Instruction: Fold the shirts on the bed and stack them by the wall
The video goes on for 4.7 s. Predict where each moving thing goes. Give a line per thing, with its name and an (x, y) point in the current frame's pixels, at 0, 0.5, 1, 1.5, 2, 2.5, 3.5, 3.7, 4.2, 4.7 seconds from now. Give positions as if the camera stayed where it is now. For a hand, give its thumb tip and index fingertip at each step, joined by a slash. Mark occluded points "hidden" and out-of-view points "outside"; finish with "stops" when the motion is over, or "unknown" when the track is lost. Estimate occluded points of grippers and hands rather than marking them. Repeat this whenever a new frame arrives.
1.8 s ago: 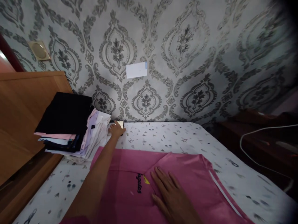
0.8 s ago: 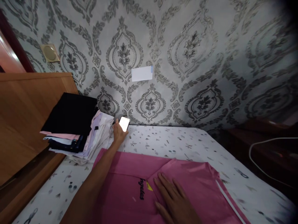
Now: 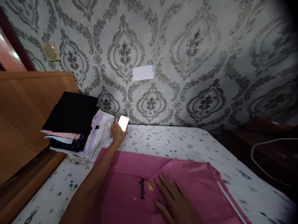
pink shirt: (158, 193) (158, 193) (158, 193) (158, 193) (158, 193) (160, 194) (170, 200) (170, 198) (171, 200) (171, 202)
left hand: (125, 130)/(117, 118) (126, 130)/(117, 118) (128, 130)/(117, 121) (128, 130)/(121, 123) (103, 152)/(106, 147) (103, 150)/(108, 146) (149, 155)/(146, 155) (147, 158)/(147, 156) (153, 156)/(150, 157) (156, 156)/(154, 157)
right hand: (157, 203)/(151, 180) (157, 202)/(151, 180) (157, 204)/(152, 181) (156, 202)/(152, 180) outside outside/(70, 223) outside outside outside outside

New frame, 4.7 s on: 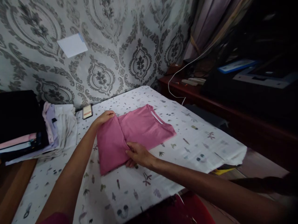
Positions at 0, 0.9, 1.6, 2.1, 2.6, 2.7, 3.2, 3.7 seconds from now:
left hand: (115, 116)/(115, 117) (116, 135)/(119, 135) (109, 128)/(112, 125) (99, 122)/(101, 123) (104, 122)/(108, 122) (111, 124)/(114, 124) (120, 127)/(118, 120) (124, 146)/(120, 135)
right hand: (124, 153)/(124, 152) (122, 128)/(123, 131) (122, 125)/(122, 128) (116, 127)/(115, 121) (120, 127)/(119, 128) (119, 135)/(120, 133) (121, 144)/(120, 140) (126, 151)/(122, 143)

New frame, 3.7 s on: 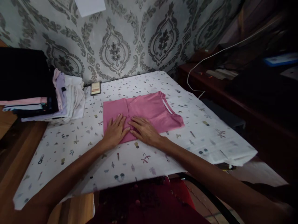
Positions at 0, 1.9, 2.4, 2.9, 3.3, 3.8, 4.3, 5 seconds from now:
pink shirt: (138, 116) (156, 117) (157, 114) (158, 113) (157, 112) (155, 114) stops
left hand: (129, 126)/(127, 115) (153, 95)/(151, 94) (169, 103)/(161, 96) (174, 103)/(166, 97) (175, 107)/(165, 99) (156, 106)/(153, 99) (145, 93)/(141, 90) (162, 131)/(154, 117)

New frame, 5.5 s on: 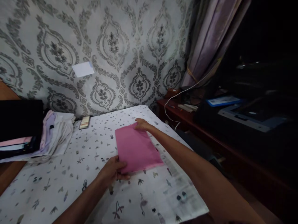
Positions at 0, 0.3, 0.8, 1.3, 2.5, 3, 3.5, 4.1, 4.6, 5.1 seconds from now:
pink shirt: (137, 149) (123, 150) (121, 151) (131, 157) (127, 156) (135, 118) (136, 109) stops
left hand: (128, 162)/(127, 158) (104, 150)/(103, 149) (106, 151)/(106, 149) (134, 191)/(135, 190) (121, 133)/(120, 134) (121, 115)/(120, 111) (126, 108)/(124, 106) (127, 115)/(127, 113) (125, 107)/(124, 107) unknown
right hand: (135, 128)/(135, 123) (140, 133)/(143, 131) (140, 134)/(142, 133) (119, 127)/(117, 126) (147, 159)/(150, 156) (152, 112)/(153, 106) unknown

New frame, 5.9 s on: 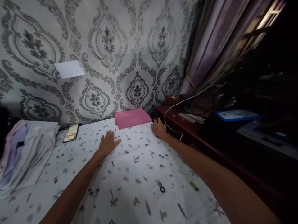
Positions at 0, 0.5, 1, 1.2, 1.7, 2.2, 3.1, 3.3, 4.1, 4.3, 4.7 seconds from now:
black shirt: (4, 118) (4, 118) (4, 118) outside outside (62, 192) outside (54, 212) (67, 216) (81, 202) (89, 200)
left hand: (120, 139)/(115, 132) (106, 186)/(108, 166) (9, 164)/(14, 151) outside outside (0, 165)/(9, 168) outside outside outside (32, 196)/(42, 189) (73, 162)/(69, 160)

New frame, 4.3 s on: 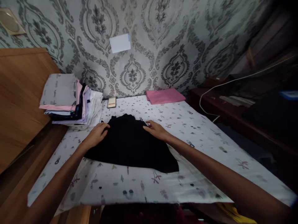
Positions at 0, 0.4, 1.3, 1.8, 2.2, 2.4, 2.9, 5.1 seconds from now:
black shirt: (129, 143) (130, 146) (139, 128) (134, 135) (134, 139) (139, 141) (135, 144) (142, 144)
left hand: (106, 129)/(109, 128) (120, 120)/(118, 119) (116, 118)/(121, 118) unknown
right hand: (143, 126)/(143, 123) (129, 119)/(132, 119) (154, 126)/(156, 118) (170, 138)/(177, 141) (174, 141)/(179, 141) (181, 145)/(185, 146) (144, 107)/(145, 105) unknown

